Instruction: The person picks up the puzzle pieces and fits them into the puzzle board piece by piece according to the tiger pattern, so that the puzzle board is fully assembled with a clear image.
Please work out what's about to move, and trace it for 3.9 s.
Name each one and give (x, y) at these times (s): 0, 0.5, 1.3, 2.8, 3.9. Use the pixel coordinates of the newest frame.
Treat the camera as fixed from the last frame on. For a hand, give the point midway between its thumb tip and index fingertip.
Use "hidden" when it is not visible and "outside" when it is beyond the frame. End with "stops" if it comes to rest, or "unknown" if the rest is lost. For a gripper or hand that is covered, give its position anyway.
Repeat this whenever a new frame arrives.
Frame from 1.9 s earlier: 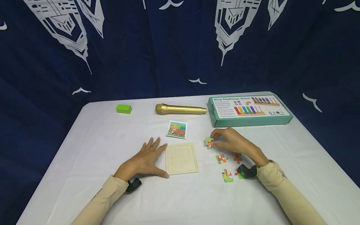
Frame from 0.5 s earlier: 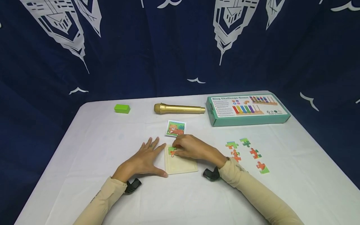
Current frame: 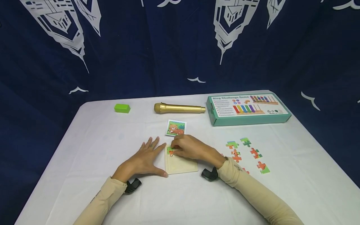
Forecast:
right hand: (176, 152) (177, 152) (222, 138) (237, 146) (237, 138)

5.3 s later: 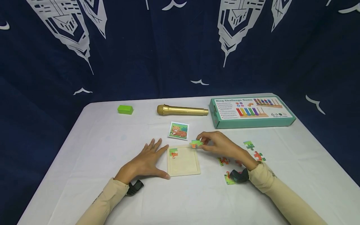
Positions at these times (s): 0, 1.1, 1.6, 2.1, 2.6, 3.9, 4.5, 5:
green, blue and orange edge puzzle piece: (196, 144) (183, 150) stops
right hand: (202, 144) (188, 151) (187, 151) (187, 151) (187, 152) (186, 152) (190, 151) (216, 146)

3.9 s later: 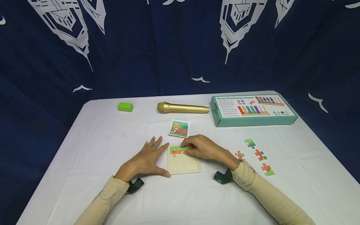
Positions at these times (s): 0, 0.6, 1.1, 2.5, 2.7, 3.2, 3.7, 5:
green corner puzzle piece with bush: (250, 143) (250, 143) (250, 143) (250, 143) (251, 143) (252, 140) (247, 137) (211, 139)
right hand: (187, 151) (191, 150) (217, 145) (254, 145) (255, 144) (258, 139) (251, 136) (217, 140)

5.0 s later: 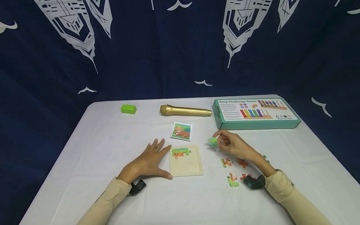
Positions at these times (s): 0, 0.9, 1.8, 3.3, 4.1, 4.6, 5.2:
green corner puzzle piece with bush: (213, 141) (195, 148) (193, 151) stops
right hand: (219, 142) (202, 148) (198, 151) (198, 151) (218, 145) (229, 159) (231, 162)

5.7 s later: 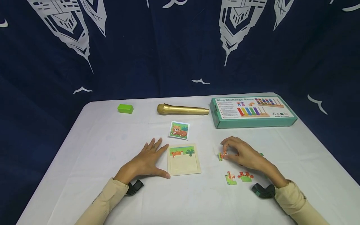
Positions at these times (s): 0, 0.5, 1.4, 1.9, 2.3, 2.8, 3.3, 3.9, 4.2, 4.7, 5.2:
tiger face puzzle piece: (223, 156) (222, 153) (212, 147) (194, 151) (189, 154) (180, 165) (180, 165) (180, 164) (181, 164) (178, 157) (179, 158)
right hand: (228, 155) (227, 152) (219, 146) (202, 150) (195, 152) (188, 156) (183, 164) (185, 164) (184, 161) (184, 155) (185, 156)

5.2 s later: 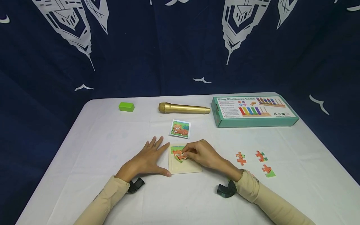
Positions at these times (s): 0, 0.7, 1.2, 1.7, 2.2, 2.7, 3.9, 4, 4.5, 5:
right hand: (187, 155) (186, 156) (184, 155) (184, 156) (185, 157) (183, 159) (234, 151) (240, 154) (244, 160) (246, 160)

